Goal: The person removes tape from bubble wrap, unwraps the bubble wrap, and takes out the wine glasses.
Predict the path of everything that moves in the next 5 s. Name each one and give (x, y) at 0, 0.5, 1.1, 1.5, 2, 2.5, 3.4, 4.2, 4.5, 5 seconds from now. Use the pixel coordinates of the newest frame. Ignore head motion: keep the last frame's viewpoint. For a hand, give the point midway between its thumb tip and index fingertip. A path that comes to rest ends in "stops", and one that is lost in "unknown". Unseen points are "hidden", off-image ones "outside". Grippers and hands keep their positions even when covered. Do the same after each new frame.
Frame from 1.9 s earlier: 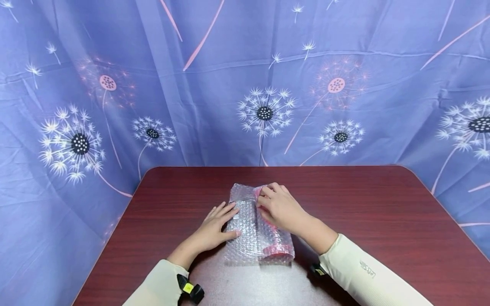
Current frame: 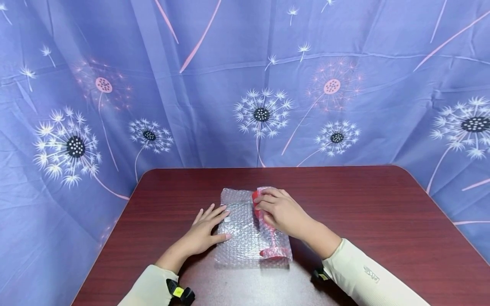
clear bubble wrap sheet: (252, 229) (251, 230) (250, 230) (249, 230) (247, 230) (246, 230) (243, 230) stops

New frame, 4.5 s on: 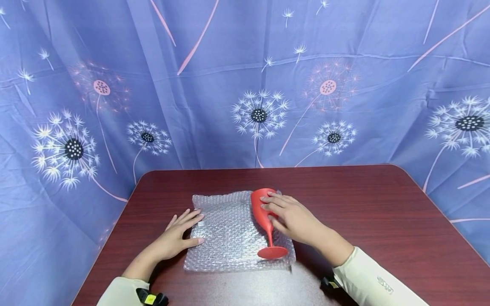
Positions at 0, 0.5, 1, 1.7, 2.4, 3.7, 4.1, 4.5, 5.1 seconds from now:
clear bubble wrap sheet: (240, 231) (238, 231) (237, 232) (234, 232) hidden (231, 229) stops
red plastic wine glass: (266, 220) (267, 221) (268, 220) (273, 219) (275, 219) (285, 217) stops
right hand: (268, 214) (268, 213) (267, 214) (269, 215) (268, 217) (285, 212) (287, 212) (290, 212) (292, 215)

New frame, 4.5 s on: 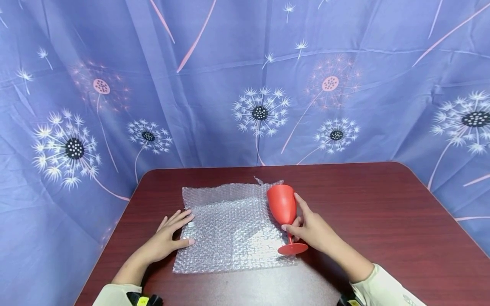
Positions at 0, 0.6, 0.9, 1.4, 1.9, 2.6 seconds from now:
red plastic wine glass: (286, 216) (285, 216) (285, 214) (282, 209) (286, 202) (304, 173)
right hand: (291, 211) (293, 213) (293, 213) (292, 211) (294, 213) (305, 186)

